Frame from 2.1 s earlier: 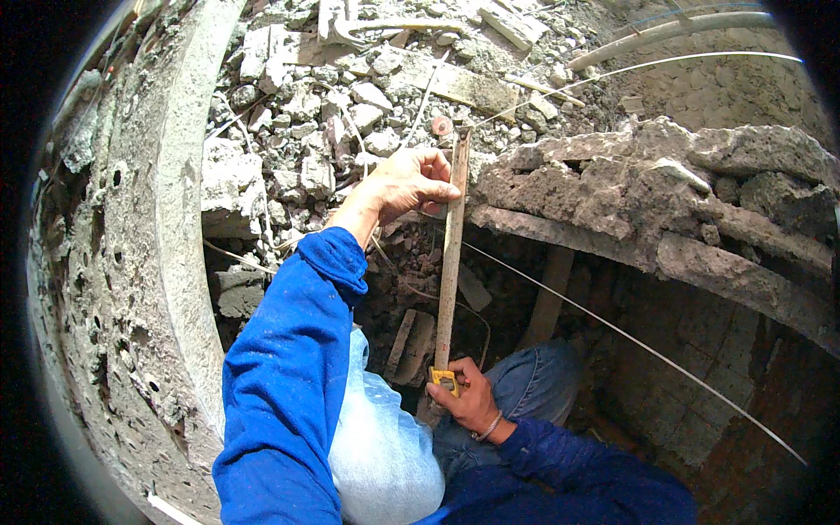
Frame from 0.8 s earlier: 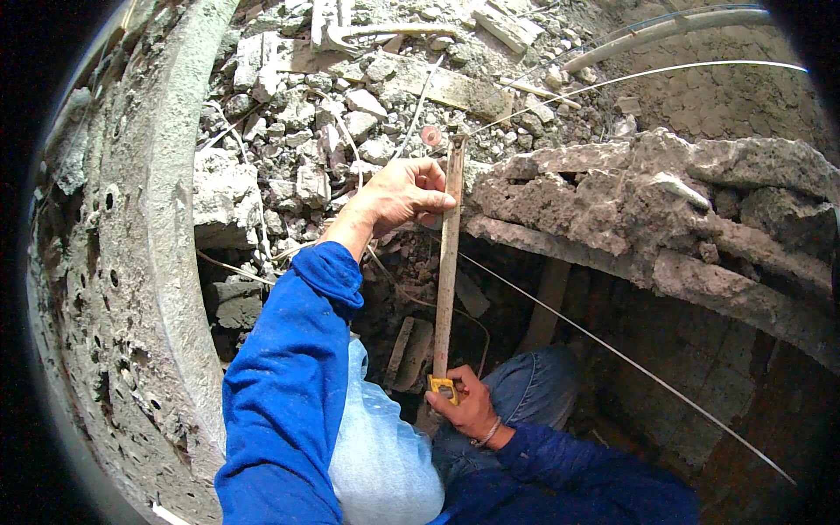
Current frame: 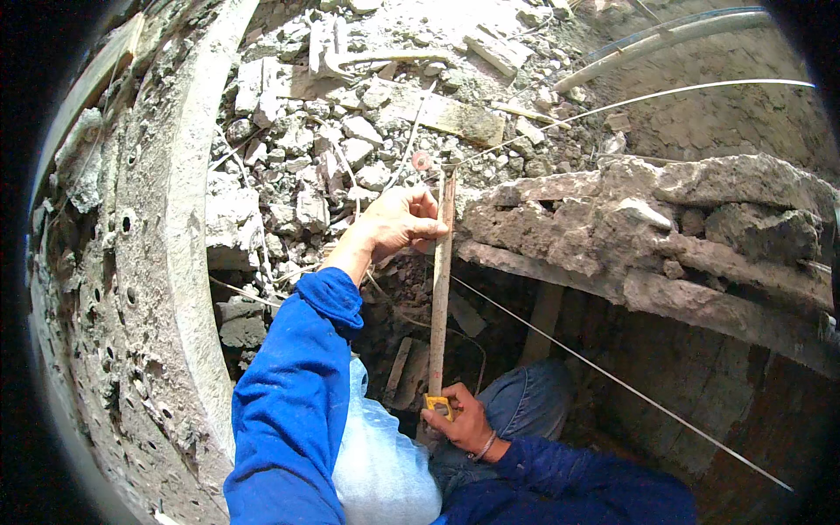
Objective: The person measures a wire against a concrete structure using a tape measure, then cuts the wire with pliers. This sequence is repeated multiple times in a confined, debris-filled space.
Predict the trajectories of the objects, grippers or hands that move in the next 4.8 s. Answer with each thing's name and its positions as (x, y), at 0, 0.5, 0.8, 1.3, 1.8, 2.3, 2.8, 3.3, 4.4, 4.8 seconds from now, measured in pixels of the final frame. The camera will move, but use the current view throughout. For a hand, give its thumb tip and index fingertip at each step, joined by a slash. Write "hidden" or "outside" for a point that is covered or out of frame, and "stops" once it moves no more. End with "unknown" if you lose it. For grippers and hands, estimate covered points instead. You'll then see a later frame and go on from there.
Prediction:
yellow tape measure: (437, 406) (437, 408) (437, 408) (430, 402) (438, 400) (411, 327) (436, 345) (451, 337) hidden hidden
left hand: (449, 229)/(436, 221) (448, 230)/(436, 221) (449, 229)/(435, 222) (445, 243)/(434, 238) (437, 246)/(433, 236) (395, 304)/(390, 308) (404, 299)/(402, 300) (432, 322)/(432, 323) (364, 202)/(364, 199) (397, 168)/(400, 167)
right hand: (423, 413)/(438, 397) (423, 415)/(437, 398) (423, 415)/(437, 399) (419, 414)/(431, 400) (428, 416)/(439, 400) (397, 335)/(423, 297) (423, 354)/(440, 321) (438, 346)/(452, 319) (545, 254)/(538, 251) (666, 305)/(657, 298)

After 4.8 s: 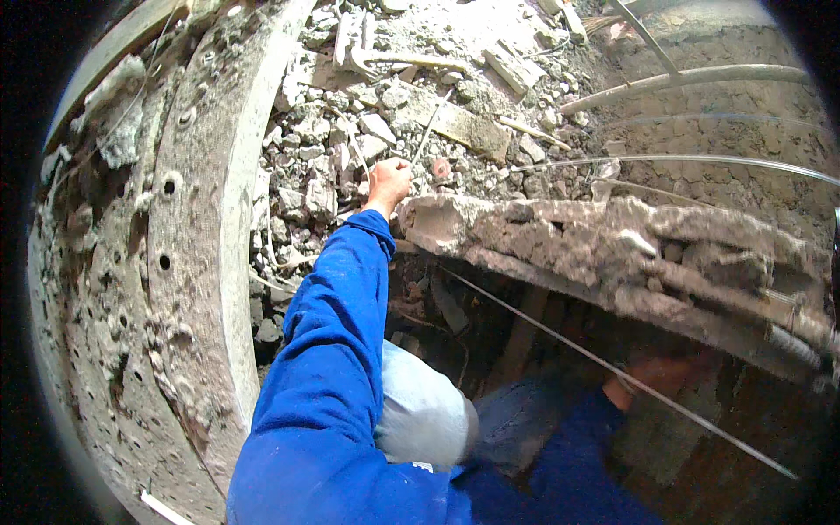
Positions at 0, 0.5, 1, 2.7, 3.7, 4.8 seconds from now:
left hand: (406, 168)/(409, 168) (424, 182)/(425, 181) (416, 181)/(418, 184) (425, 190)/(423, 191) (422, 192)/(421, 193) (426, 188)/(416, 192)
right hand: (644, 322)/(635, 315) (661, 348)/(652, 344) (651, 375)/(642, 373) outside (457, 179)/(462, 182) (441, 179)/(443, 175)

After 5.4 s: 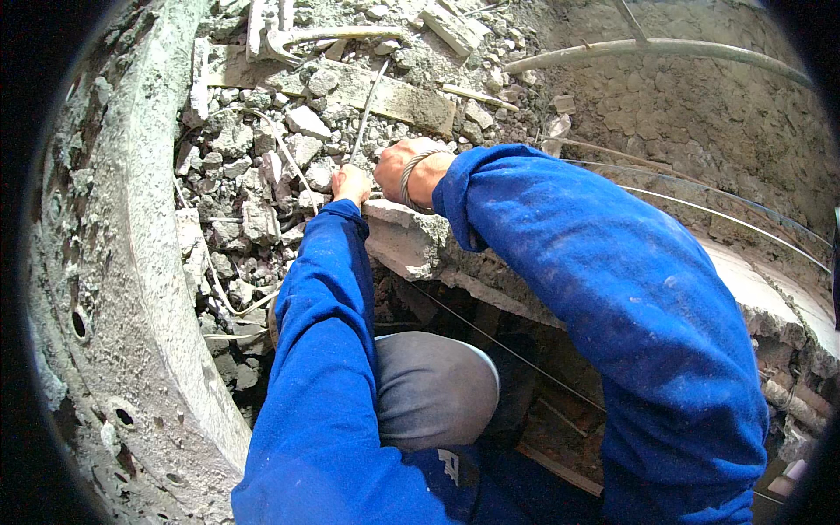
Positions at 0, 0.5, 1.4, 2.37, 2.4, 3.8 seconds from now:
right hand: (394, 187)/(397, 183) (395, 188)/(398, 183) (396, 188)/(387, 176) (304, 45)/(317, 37) (283, 25)/(291, 16) (497, 406)/(495, 395)

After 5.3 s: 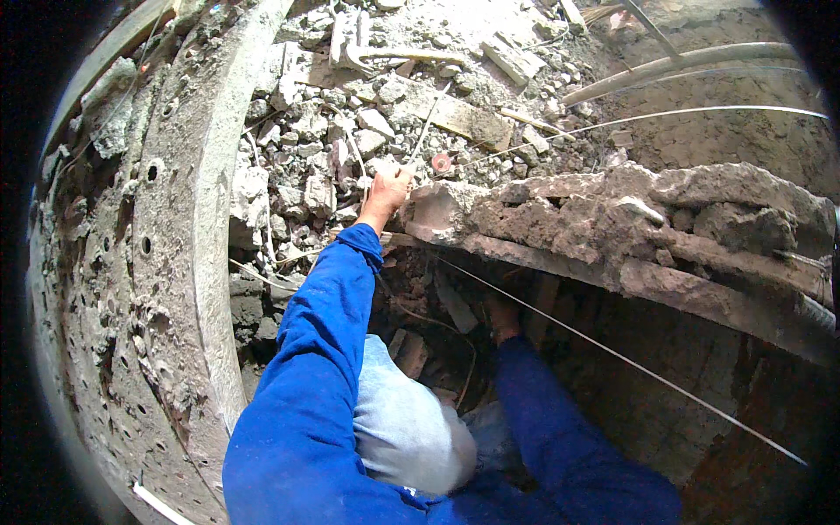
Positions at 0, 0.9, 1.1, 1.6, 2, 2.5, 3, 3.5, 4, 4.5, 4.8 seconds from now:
yellow tape measure: hidden (429, 308) (423, 301) (456, 315) (436, 329) (456, 390) (450, 404) (444, 403) stops
left hand: (409, 174)/(409, 177) (419, 253)/(405, 267) (431, 307)/(420, 303) (444, 313)/(447, 295) (424, 265)/(425, 254) (452, 181)/(442, 170) (457, 192)/(458, 187) (460, 188)/(459, 186) stops
right hand: (472, 296)/(477, 282) (420, 325)/(424, 289) (400, 313)/(426, 288) (456, 329)/(442, 294) (422, 342)/(441, 299) (444, 388)/(453, 374) (435, 409)/(452, 384) (436, 417)/(449, 387) stops

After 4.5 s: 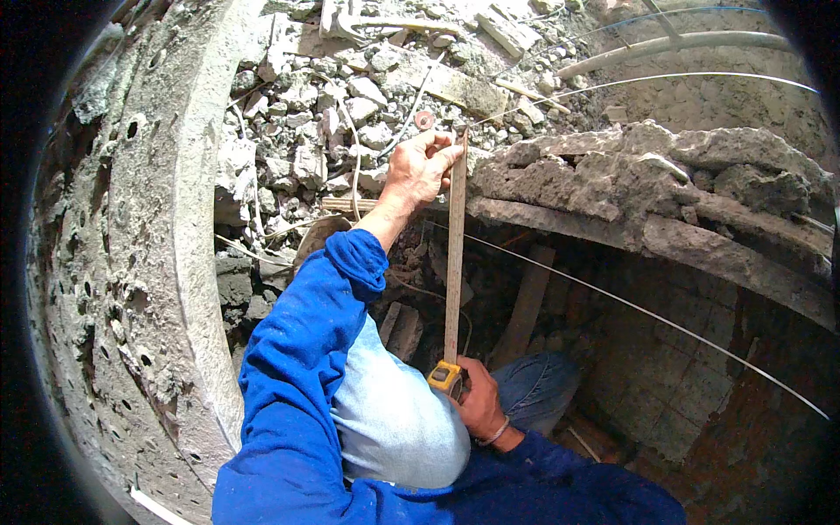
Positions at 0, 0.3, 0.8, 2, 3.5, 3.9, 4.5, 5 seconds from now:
yellow tape measure: (446, 377) (444, 376) (445, 376) (440, 375) (441, 362) (420, 288) (447, 297) (446, 292)
left hand: (459, 150)/(456, 147) (459, 149)/(455, 146) (458, 149)/(454, 148) (461, 147)/(458, 146) (420, 133)/(419, 123) (397, 239)/(389, 238) (426, 274)/(431, 272) (418, 272)/(424, 272)

